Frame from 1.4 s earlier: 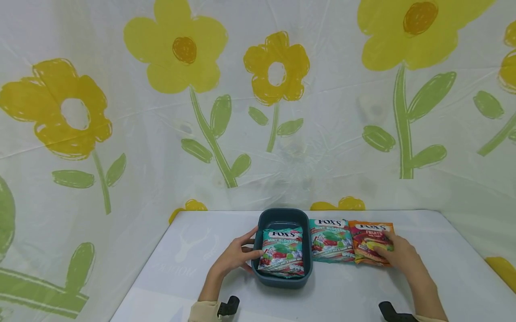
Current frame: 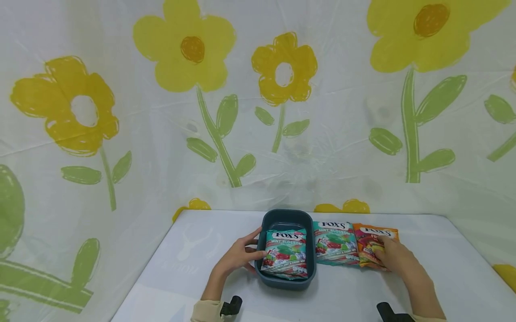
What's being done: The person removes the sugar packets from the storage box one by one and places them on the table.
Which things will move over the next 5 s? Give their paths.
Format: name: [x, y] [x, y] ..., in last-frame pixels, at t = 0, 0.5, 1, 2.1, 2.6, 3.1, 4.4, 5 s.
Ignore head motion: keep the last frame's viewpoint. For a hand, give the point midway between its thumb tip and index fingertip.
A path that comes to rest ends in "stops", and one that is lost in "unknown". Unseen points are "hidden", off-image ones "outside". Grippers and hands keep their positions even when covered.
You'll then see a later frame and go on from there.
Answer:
right hand: [376, 247] [364, 251] [355, 248] [318, 243] [300, 242] [289, 241] [280, 253] [283, 253]

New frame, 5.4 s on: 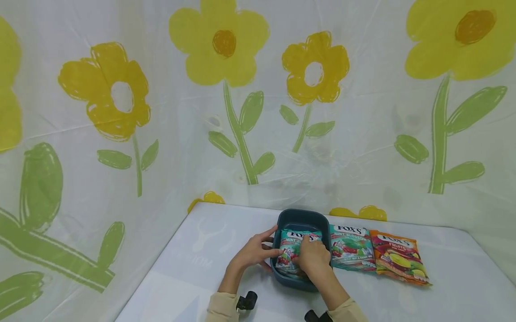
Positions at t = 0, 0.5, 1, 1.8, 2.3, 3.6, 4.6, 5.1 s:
teal Fox's mint candy packet: [297, 251] [296, 250] [295, 249] [296, 249] [294, 249] [294, 245] [302, 244] [307, 244]
right hand: [299, 251] [299, 248] [299, 236] [298, 236] [297, 235] [297, 232] [309, 230] [318, 230]

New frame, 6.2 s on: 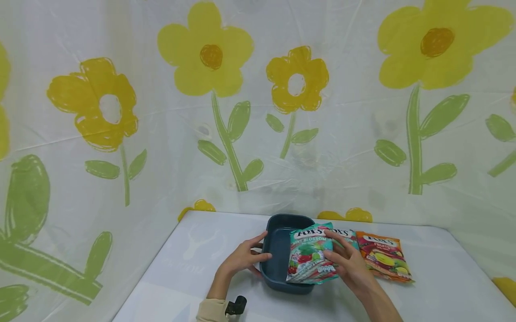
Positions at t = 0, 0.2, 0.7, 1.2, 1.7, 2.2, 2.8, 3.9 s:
teal Fox's mint candy packet: [311, 255] [318, 258] [331, 265] [341, 271] [347, 280] [345, 289] [344, 292] [344, 294]
right hand: [325, 240] [331, 242] [346, 248] [357, 254] [362, 261] [359, 270] [358, 275] [354, 286]

